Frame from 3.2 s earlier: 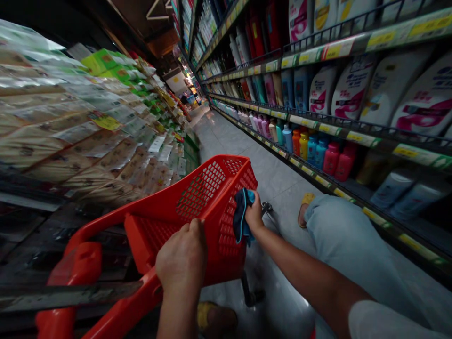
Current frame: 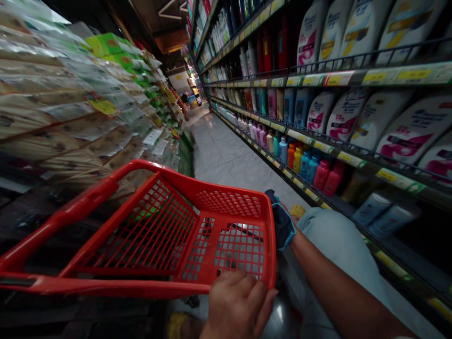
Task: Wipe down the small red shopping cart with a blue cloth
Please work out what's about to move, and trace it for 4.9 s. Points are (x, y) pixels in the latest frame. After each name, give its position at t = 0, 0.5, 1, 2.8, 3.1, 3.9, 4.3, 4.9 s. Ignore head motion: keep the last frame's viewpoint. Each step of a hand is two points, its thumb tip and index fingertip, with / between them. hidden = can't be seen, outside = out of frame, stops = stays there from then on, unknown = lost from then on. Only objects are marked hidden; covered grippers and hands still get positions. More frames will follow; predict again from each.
small red shopping cart: (185, 231) (192, 247) (179, 267) (190, 248) (181, 252) hidden hidden (190, 222)
blue cloth: hidden (283, 234) (276, 279) (239, 220) (251, 267) (203, 225) (223, 233) (234, 237)
left hand: (269, 290)/(261, 302) outside (257, 256)/(246, 235) (250, 275)/(242, 254) (244, 258)/(241, 251) unknown

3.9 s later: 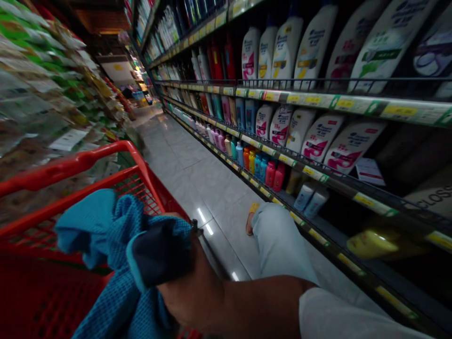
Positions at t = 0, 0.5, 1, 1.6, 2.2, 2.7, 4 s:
small red shopping cart: hidden hidden (122, 251) (108, 285) (113, 299) (119, 298) (90, 296)
blue cloth: (124, 254) (166, 254) (186, 254) (175, 224) (185, 257) (178, 243) (152, 314)

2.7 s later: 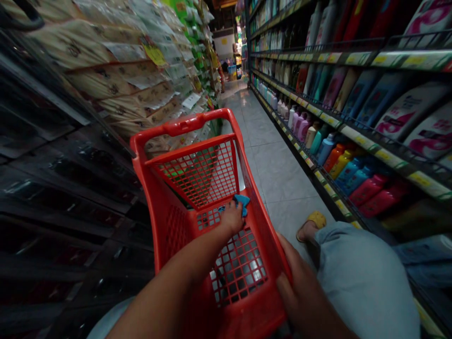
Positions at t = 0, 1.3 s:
small red shopping cart: (208, 224) (197, 213)
blue cloth: (239, 204) (213, 243)
left hand: (246, 215)/(243, 204) (226, 262)/(232, 248)
right hand: (281, 270)/(271, 232) (277, 262)/(264, 226)

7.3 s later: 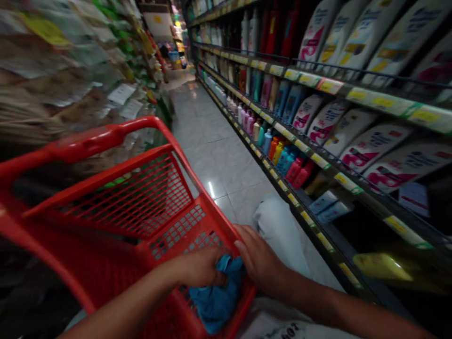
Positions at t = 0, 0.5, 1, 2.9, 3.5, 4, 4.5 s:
small red shopping cart: (145, 240) (139, 255) (137, 261) (129, 252) (138, 248) (116, 254) (110, 264)
blue cloth: (218, 294) (169, 282) (178, 239) (194, 264) (71, 240) (139, 274) (119, 224)
left hand: (220, 288)/(227, 281) (168, 295)/(163, 257) (70, 287)/(57, 255) (80, 273)/(45, 250) (67, 276)/(26, 265) (54, 260)/(6, 242) (106, 209)/(117, 196)
right hand: (237, 243)/(226, 229) (182, 287)/(157, 262) (165, 240)/(171, 221) (194, 277)/(187, 265) (70, 252)/(59, 237) (125, 269)/(107, 255) (123, 248)/(94, 205)

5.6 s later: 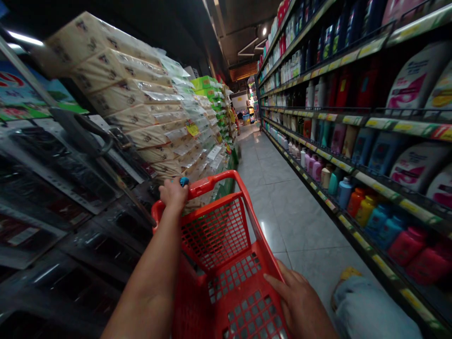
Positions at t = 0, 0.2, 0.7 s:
small red shopping cart: (222, 264) (223, 264) (235, 287)
blue cloth: (183, 183) (234, 170) (269, 227)
left hand: (186, 185)/(183, 179) (231, 177)/(230, 168) (270, 240)/(274, 223)
right hand: (282, 295)/(261, 278) (282, 295)/(260, 279) (290, 284)/(286, 252)

